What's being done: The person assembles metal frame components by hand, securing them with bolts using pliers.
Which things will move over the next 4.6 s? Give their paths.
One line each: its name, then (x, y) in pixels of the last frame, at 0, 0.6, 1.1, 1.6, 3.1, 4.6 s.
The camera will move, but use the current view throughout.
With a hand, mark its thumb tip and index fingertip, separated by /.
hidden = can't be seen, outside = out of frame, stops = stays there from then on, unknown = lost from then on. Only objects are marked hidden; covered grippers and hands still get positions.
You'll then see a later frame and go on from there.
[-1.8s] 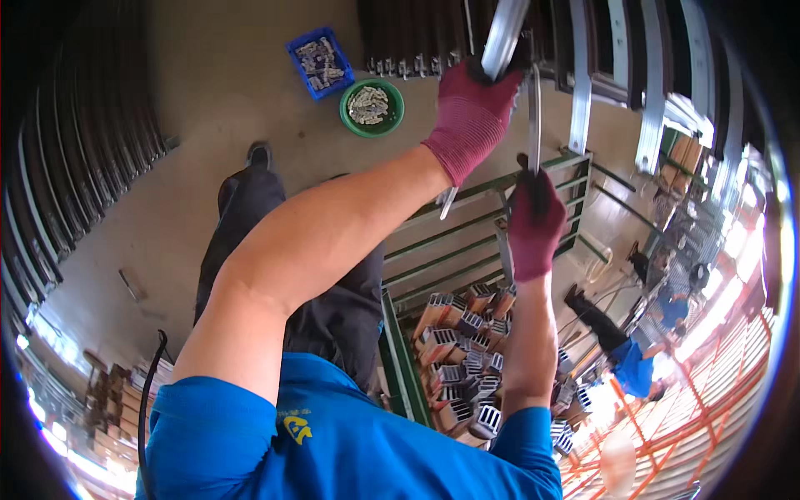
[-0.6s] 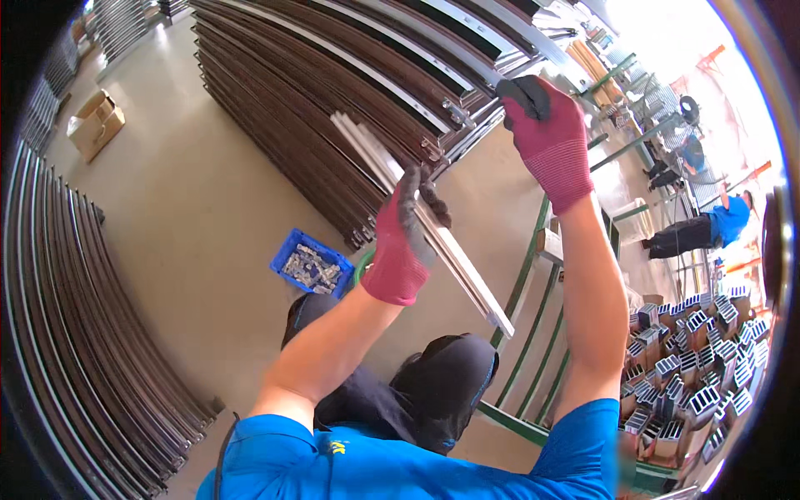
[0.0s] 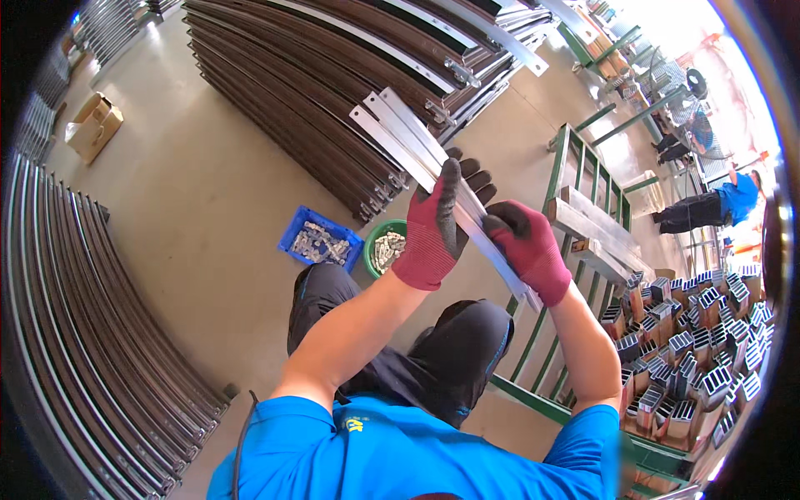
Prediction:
bundle of flat metal strips: (448, 190) (451, 192) (429, 178) (435, 120) (443, 117) (435, 111)
flat metal strip: hidden (474, 182) (526, 181) (544, 162) (553, 156) (540, 146)
left hand: (449, 163)/(456, 155) (467, 170)/(476, 167) (431, 135)/(437, 153) (466, 89)/(441, 76) (466, 85)/(447, 74) (456, 78)/(443, 72)
right hand: (488, 228)/(489, 218) (502, 221)/(503, 206) (541, 220)/(540, 197) (553, 198)/(551, 174) (563, 186)/(565, 174) (554, 174)/(554, 165)

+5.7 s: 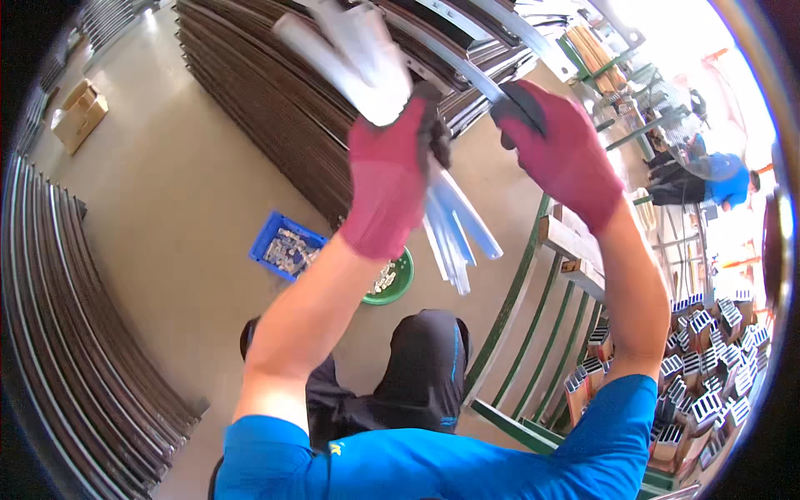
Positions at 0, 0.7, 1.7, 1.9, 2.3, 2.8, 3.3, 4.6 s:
bundle of flat metal strips: (406, 137) (368, 221) (391, 236) (393, 235) (388, 236) (393, 174) (400, 164) (400, 162)
flat metal strip: (460, 65) (440, 48) (464, 69) stops
flat metal strip: hidden hidden hidden (431, 235) (460, 221) (508, 179) (501, 182) (491, 172)
left hand: (430, 86)/(433, 110) (367, 192)/(381, 182) (393, 209)/(414, 197) (392, 207)/(410, 192) (380, 204)/(398, 195) (418, 138)/(420, 146) (433, 132)/(425, 137) (429, 121)/(429, 138)
right hand: (503, 125)/(506, 107) (493, 101)/(492, 106) (434, 251)/(437, 233) (434, 251)/(437, 226) (455, 238)/(460, 214) (511, 196)/(512, 182) (502, 199)/(503, 182) (498, 189)/(498, 179)

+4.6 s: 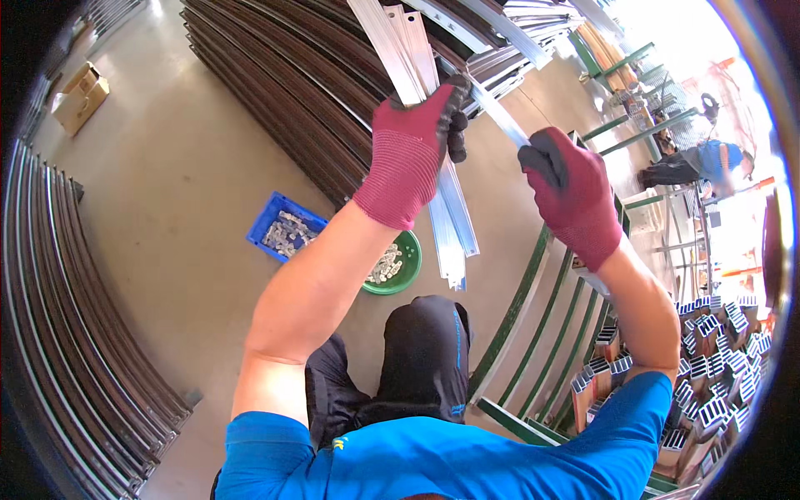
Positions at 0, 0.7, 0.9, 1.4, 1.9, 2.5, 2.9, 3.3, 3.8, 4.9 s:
bundle of flat metal strips: (429, 127) (398, 191) (411, 197) (402, 200) (423, 200) (403, 184) (420, 169) (419, 165) stops
flat metal strip: (528, 147) (520, 131) (442, 63) (426, 64) (462, 78) stops
flat metal strip: hidden hidden hidden hidden (452, 216) (513, 207) (507, 203) (505, 196) (501, 195) (507, 192)
left hand: (464, 85)/(463, 104) (385, 137)/(404, 141) (392, 150)/(408, 134) (401, 159)/(412, 137) (417, 162)/(441, 146) (417, 138)/(418, 151) (447, 130)/(438, 130) (437, 127)/(442, 132) (436, 117)/(437, 127) (434, 118)/(434, 126)
right hand: (536, 166)/(535, 155) (576, 230)/(580, 233) (509, 139)/(521, 143) (496, 118)/(495, 124) (472, 208)/(467, 201) (515, 213)/(506, 199) (500, 195)/(483, 194) (494, 191)/(488, 194) (489, 189)/(488, 192) (490, 185)/(496, 195)

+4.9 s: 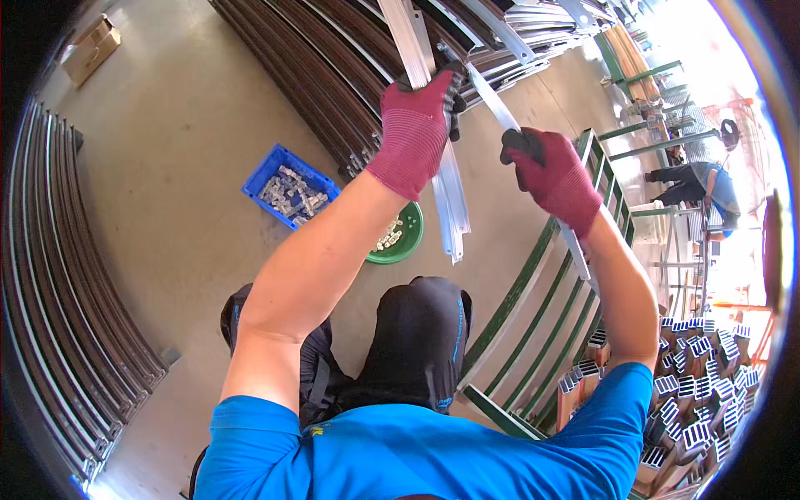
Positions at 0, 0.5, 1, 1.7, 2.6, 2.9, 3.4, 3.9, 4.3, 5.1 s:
bundle of flat metal strips: (431, 115) (424, 113) (426, 107) (425, 107) (396, 158) (401, 154) (406, 166) (422, 178) (404, 174) (403, 145)
flat metal strip: (528, 150) (522, 151) (524, 142) (525, 153) (445, 59) (461, 73) stops
flat metal strip: hidden hidden hidden hidden hidden hidden (479, 170) (478, 180) (484, 196) (490, 178)
left hand: (450, 72)/(449, 81) (450, 72)/(450, 81) (455, 74)/(454, 81) (455, 73)/(451, 82) (400, 117)/(416, 96) (407, 122)/(423, 100) (427, 153)/(423, 123) (435, 143)/(458, 152) (406, 148)/(415, 147) (423, 116)/(416, 112)
right hand: (504, 148)/(509, 162) (501, 150)/(511, 161) (514, 144)/(518, 155) (480, 102)/(483, 120) (496, 122)/(494, 121) (446, 182)/(442, 178) (491, 193)/(490, 184) (492, 198)/(492, 195) (488, 221)/(496, 211) (491, 196)/(493, 177)

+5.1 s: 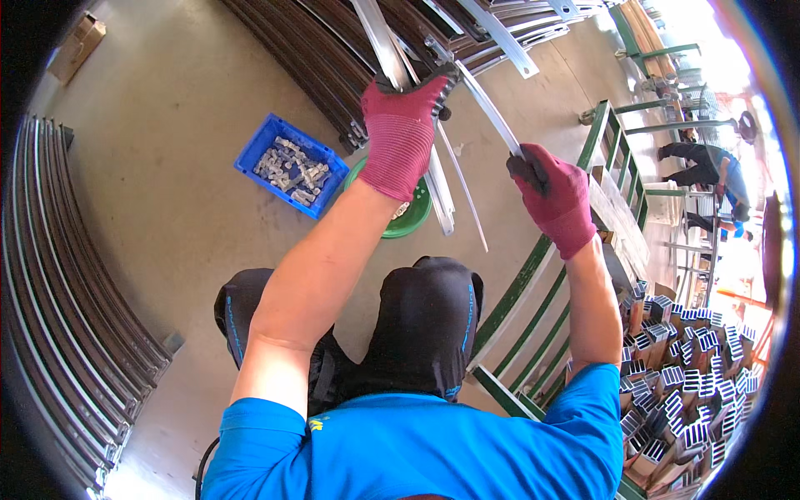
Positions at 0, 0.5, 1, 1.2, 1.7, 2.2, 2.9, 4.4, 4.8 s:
bundle of flat metal strips: (415, 110) (413, 107) (414, 106) (413, 106) (410, 105) (382, 111) (397, 138) (389, 130) (396, 134)
flat metal strip: (518, 152) (514, 146) (520, 147) (528, 146) (503, 126) (486, 97) (456, 67) stops
flat metal strip: hidden hidden hidden hidden hidden hidden (432, 152) (465, 162) (460, 163)
left hand: (439, 77)/(430, 73) (443, 70)/(433, 73) (439, 64)/(434, 73) (440, 60)/(435, 74) (432, 55)/(432, 68) (361, 56)/(383, 62) (410, 91)/(428, 103) (410, 96)/(409, 102) (415, 97)/(412, 102)
right hand: (515, 172)/(519, 151) (512, 168)/(514, 146) (519, 168)/(518, 145) (525, 161)/(523, 141) (499, 140)/(498, 121) (549, 210)/(549, 194) (459, 150)/(456, 146) (473, 173)/(462, 178) (463, 170)/(456, 175)

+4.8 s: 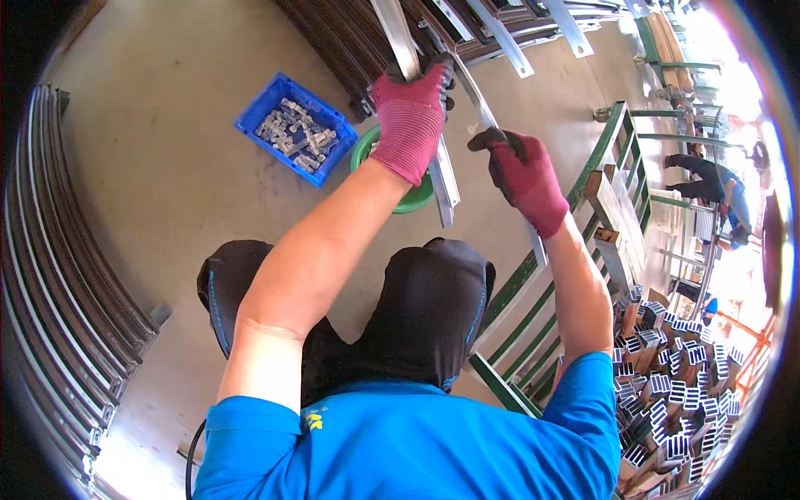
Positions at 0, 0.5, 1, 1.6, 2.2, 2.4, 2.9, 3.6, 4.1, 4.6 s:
bundle of flat metal strips: (419, 100) (402, 97) (375, 110) (391, 143) (366, 133) (347, 124) (388, 120) (396, 120) stops
flat metal strip: (496, 137) (462, 78) (424, 30) (446, 64) stops
flat metal strip: hidden hidden hidden (421, 147) (424, 146) (488, 175) (474, 156) (468, 147) stops
left hand: (445, 63)/(440, 69) (402, 51)/(415, 66) (360, 61)/(393, 64) (391, 117)/(406, 120) (366, 109)/(373, 112) (333, 87)/(342, 93) (401, 85)/(387, 82) (412, 79)/(402, 78) (405, 77)/(400, 81) (406, 75)/(402, 83)
right hand: (488, 146)/(478, 151) (505, 165)/(506, 159) (459, 86)/(465, 81) (455, 175)/(454, 169) (481, 191)/(475, 188) (499, 197)/(496, 192) (475, 176)/(465, 173) (471, 175)/(470, 174) (467, 180)/(466, 183) (469, 179)/(467, 184)

